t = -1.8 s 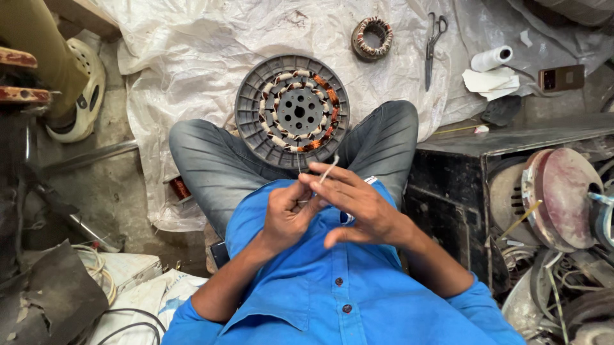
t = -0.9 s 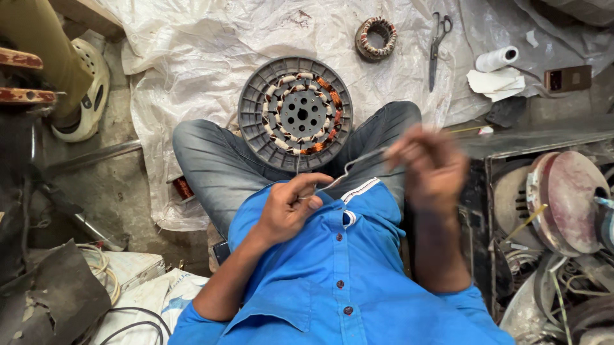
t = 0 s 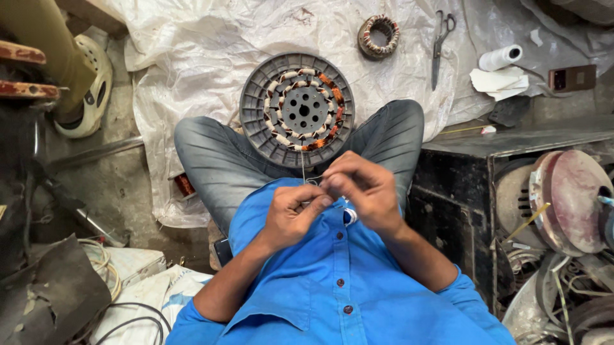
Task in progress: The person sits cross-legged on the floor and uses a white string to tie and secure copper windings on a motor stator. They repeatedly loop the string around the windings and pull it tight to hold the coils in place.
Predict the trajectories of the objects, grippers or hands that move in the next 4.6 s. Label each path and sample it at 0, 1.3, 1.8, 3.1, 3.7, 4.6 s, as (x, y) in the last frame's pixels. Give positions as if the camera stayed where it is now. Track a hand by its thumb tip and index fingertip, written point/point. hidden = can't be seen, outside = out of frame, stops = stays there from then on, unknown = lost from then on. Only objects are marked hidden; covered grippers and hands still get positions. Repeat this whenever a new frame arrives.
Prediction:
white string: (312, 181) (306, 188) (309, 177) (297, 172) (296, 173) (302, 147)
left hand: (329, 201)/(330, 197) (316, 193)/(316, 188) (298, 182)/(300, 178) (292, 186)/(293, 182) (296, 187)/(294, 181) (300, 158)/(295, 146)
right hand: (332, 179)/(327, 174) (324, 188)/(327, 176) (334, 176)/(339, 170) (324, 149)/(332, 146) (323, 146)/(328, 142) (304, 126)/(307, 118)

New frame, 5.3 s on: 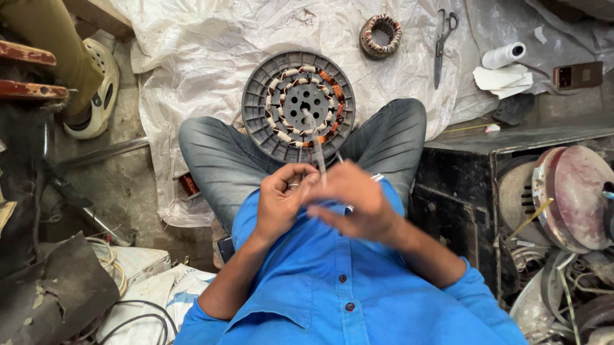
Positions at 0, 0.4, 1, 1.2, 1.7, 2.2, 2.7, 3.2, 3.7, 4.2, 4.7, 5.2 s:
white string: (315, 165) (317, 173) (289, 196) (274, 196) (275, 181) (313, 157) (296, 171) (289, 159) (299, 150) (307, 154) (303, 135) (301, 131)
left hand: (314, 180)/(316, 172) (325, 204)/(327, 200) (326, 198)/(328, 192) (314, 202)/(317, 196) (309, 204)/(313, 200) (297, 193)/(308, 202) (288, 184)/(305, 196) (271, 167)/(307, 173) (302, 144)/(323, 160) (276, 97)/(271, 81) (299, 153)/(293, 142) (299, 150)/(294, 142)
right hand: (310, 213)/(309, 196) (365, 175)/(355, 179) (305, 294)/(274, 271) (335, 263)/(317, 219) (337, 187)/(333, 179) (544, 131)/(559, 123) (310, 173)/(303, 162) (307, 189)/(305, 176) (308, 187)/(308, 181) (318, 172)/(321, 168) (310, 119)/(315, 117) (302, 106)/(310, 103)

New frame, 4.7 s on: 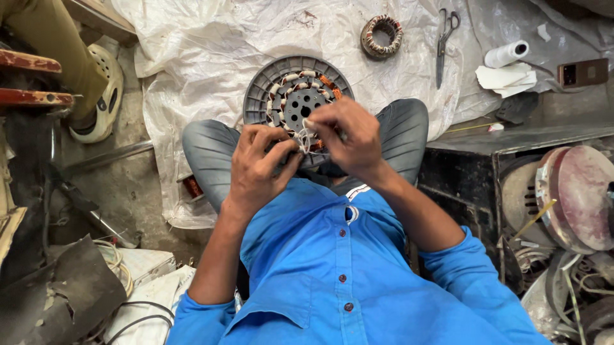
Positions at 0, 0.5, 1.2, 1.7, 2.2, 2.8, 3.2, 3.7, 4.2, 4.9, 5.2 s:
white string: (303, 140) (301, 135) (307, 127) (304, 122) (332, 121) (320, 155) (393, 139) (319, 157) (313, 175) (296, 176) (297, 180)
left hand: (299, 157)/(294, 146) (300, 154)/(294, 146) (300, 154)/(304, 140) (299, 153)/(306, 142) (298, 155)/(303, 141) (299, 155)/(305, 141) (301, 152)/(304, 139) (296, 154)/(300, 141) (300, 154)/(303, 140) (298, 154)/(302, 143) (297, 156)/(300, 146)
right hand: (310, 124)/(315, 122) (302, 111)/(311, 108) (307, 96)/(313, 93) (300, 84)/(306, 81) (394, 105)/(397, 100) (349, 168)/(352, 163) (599, 123)/outside (322, 163)/(328, 151) (319, 195)/(319, 189) (296, 203)/(291, 199) (299, 208)/(292, 206)

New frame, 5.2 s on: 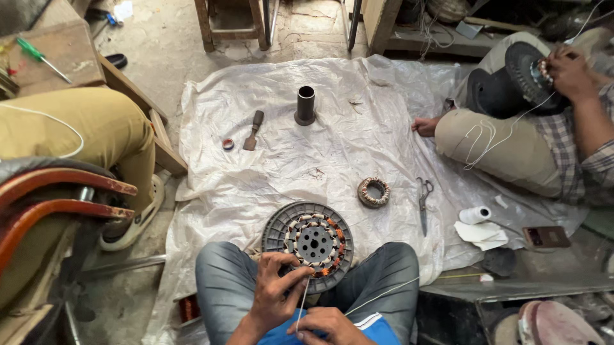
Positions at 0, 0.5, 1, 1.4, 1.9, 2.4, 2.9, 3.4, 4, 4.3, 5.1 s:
white string: (302, 305) (308, 302) (309, 307) (314, 306) (304, 304) (302, 303) (314, 312) (360, 297) (348, 290) (379, 292) (319, 306)
left hand: (305, 282)/(309, 272) (304, 278)/(308, 268) (308, 279)/(308, 270) (308, 278)/(308, 268) (298, 275)/(299, 265) (299, 274)/(299, 265) (315, 325)/(328, 309) (328, 321)/(329, 302) (315, 318)/(319, 315) (302, 322)/(300, 325) (324, 317)/(325, 315)
right hand: (300, 337)/(294, 334) (313, 331)/(299, 332) (311, 342)/(297, 336) (318, 340)/(306, 336) (308, 338)/(296, 335) (302, 340)/(293, 335) (321, 339)/(316, 331) (432, 258)/(429, 244) (405, 280)/(399, 262) (534, 251)/(526, 232) (378, 270)/(376, 259)

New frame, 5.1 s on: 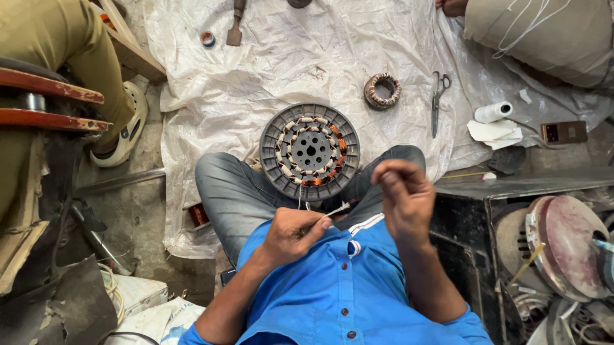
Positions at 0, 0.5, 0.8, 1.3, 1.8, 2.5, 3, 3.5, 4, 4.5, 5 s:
white string: (321, 214) (340, 207) (302, 218) (304, 216) (312, 213) (315, 220) (293, 194) (298, 206) (298, 181) (294, 195) (289, 213)
left hand: (327, 223)/(328, 221) (320, 226)/(328, 203) (328, 229)/(330, 222) (333, 221)/(334, 212) (315, 211)/(314, 194) (299, 208)/(305, 212) (274, 201)/(284, 204) (281, 201)/(286, 201) (295, 196)/(299, 186) (298, 211)/(295, 205) (306, 229)/(305, 221)
right hand: (387, 175)/(386, 164) (342, 262)/(328, 255) (345, 246)/(306, 222) (324, 233)/(314, 183) (331, 222)/(328, 221) (344, 201)/(344, 196) (332, 174)/(337, 174) (330, 170)/(330, 167) (317, 164)/(321, 160) (313, 189)/(318, 164) (289, 286)/(272, 280)

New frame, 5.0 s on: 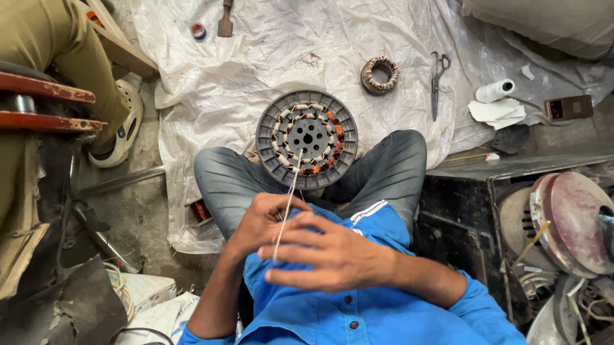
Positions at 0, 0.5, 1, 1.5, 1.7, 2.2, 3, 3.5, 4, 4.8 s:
white string: (289, 203) (312, 208) (301, 206) (284, 197) (292, 190) (314, 178) (304, 148) (298, 145) (293, 153) (297, 155)
left hand: (307, 219)/(305, 212) (312, 229)/(315, 225) (302, 232)/(303, 229) (273, 215)/(302, 216) (255, 204)/(292, 210) (246, 186)/(293, 209) (317, 174)/(322, 164) (271, 125)/(262, 119) (300, 180)/(296, 170) (303, 179)/(298, 169)
right hand: (291, 276)/(273, 271) (323, 204)/(327, 193) (310, 221)/(313, 203) (315, 222)/(310, 214) (376, 245)/(364, 240) (445, 154)/(459, 144) (306, 193)/(309, 187) (305, 191)/(309, 186) (306, 164)/(309, 160) (313, 168)/(318, 163)

